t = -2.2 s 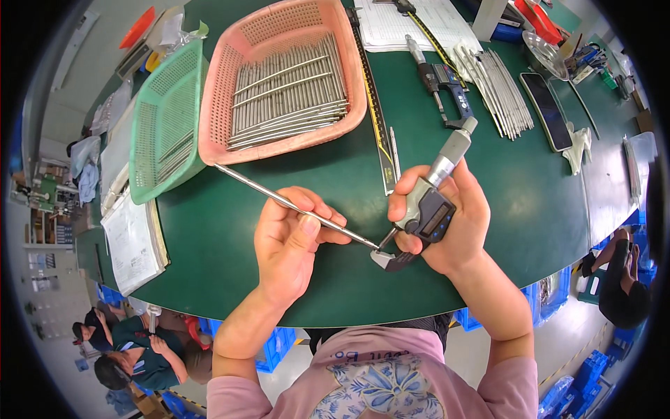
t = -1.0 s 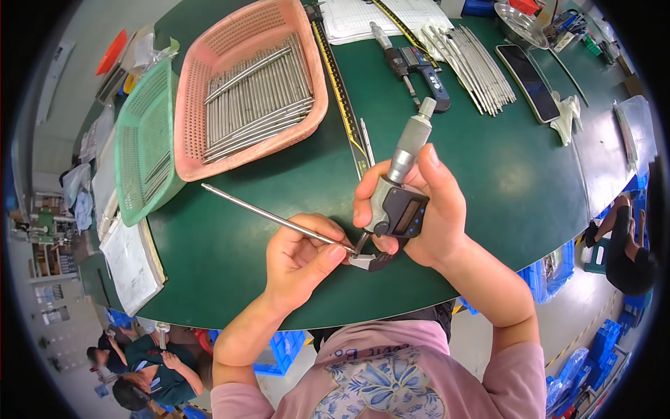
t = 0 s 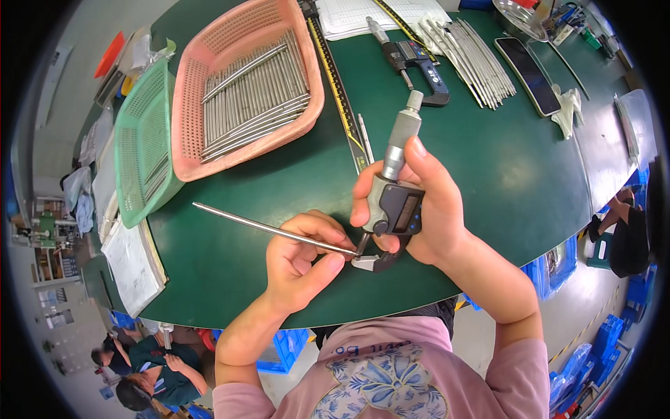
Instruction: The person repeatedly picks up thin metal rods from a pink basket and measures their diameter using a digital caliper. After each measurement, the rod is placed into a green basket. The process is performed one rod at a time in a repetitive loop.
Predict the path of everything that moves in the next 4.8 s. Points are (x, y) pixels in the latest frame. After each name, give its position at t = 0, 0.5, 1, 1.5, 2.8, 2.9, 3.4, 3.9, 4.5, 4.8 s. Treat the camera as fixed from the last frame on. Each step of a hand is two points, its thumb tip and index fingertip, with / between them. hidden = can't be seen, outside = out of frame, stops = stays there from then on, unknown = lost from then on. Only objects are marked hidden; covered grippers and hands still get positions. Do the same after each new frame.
grey digital micrometer: (394, 199) (389, 199) (392, 201) (388, 202) (389, 237) (390, 234) (377, 228) (379, 217) (380, 208) (396, 189)
thin metal rod: (243, 68) (243, 68) (243, 68) (243, 68) (243, 68) (243, 68) (249, 66) (263, 82) (237, 65) (262, 188)
left hand: (341, 254)/(338, 237) (337, 243)/(331, 233) (338, 255)/(333, 233) (336, 254)/(333, 232) (465, 59)/(466, 79) (456, 57)/(457, 75) (222, 77)/(226, 75) (250, 100)/(244, 98) (226, 91)/(229, 90) (263, 190)/(277, 179)
right hand: (419, 133)/(362, 192) (415, 133)/(354, 190) (413, 135)/(358, 193) (407, 138)/(357, 195) (408, 160)/(338, 248) (404, 160)/(336, 247) (404, 161)/(333, 228) (400, 153)/(341, 210) (407, 144)/(344, 199) (438, 128)/(364, 172)

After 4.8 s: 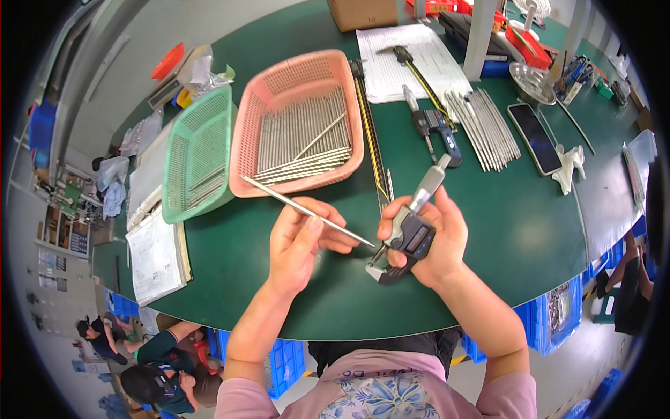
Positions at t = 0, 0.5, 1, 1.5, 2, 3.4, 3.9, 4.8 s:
thin metal rod: (309, 212) (314, 228) (314, 230) (314, 234) (311, 239) (311, 249) (313, 244) (311, 252)
left hand: (312, 212)/(323, 207) (324, 236)/(332, 229) (325, 238)/(333, 231) (352, 256)/(347, 240) (358, 263)/(347, 242) (364, 271)/(359, 252) (363, 264)/(357, 249) (362, 273)/(361, 252)
right hand: (447, 183)/(388, 212) (448, 184)/(394, 212) (448, 183)/(391, 215) (443, 184)/(390, 216) (436, 183)/(386, 216) (429, 185)/(384, 223) stops

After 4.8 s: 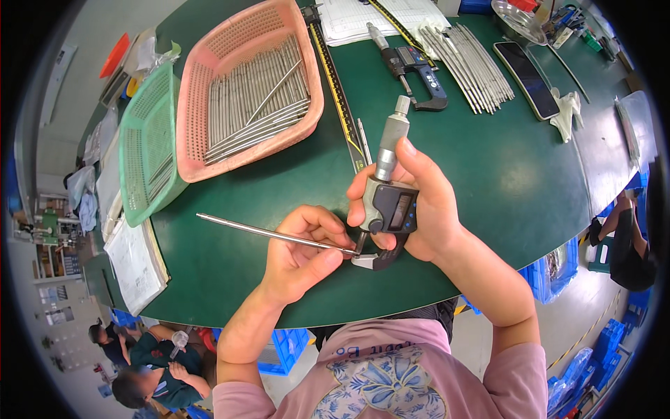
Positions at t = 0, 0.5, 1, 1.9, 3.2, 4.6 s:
grey digital micrometer: (388, 199) (389, 194) (413, 168) (392, 192) (394, 197) (388, 199)
thin metal rod: (276, 235) (262, 207) (332, 222) (261, 216) (280, 223) (279, 233)
left hand: (339, 254)/(334, 228) (301, 239)/(313, 227) (331, 253)/(336, 248) (319, 223)/(321, 216) (339, 243)/(340, 234) (348, 253)/(340, 240)
right hand: (410, 133)/(357, 193) (411, 137)/(361, 184) (387, 168)/(390, 143) (407, 152)/(361, 182) (427, 129)/(360, 187) (406, 135)/(359, 190)

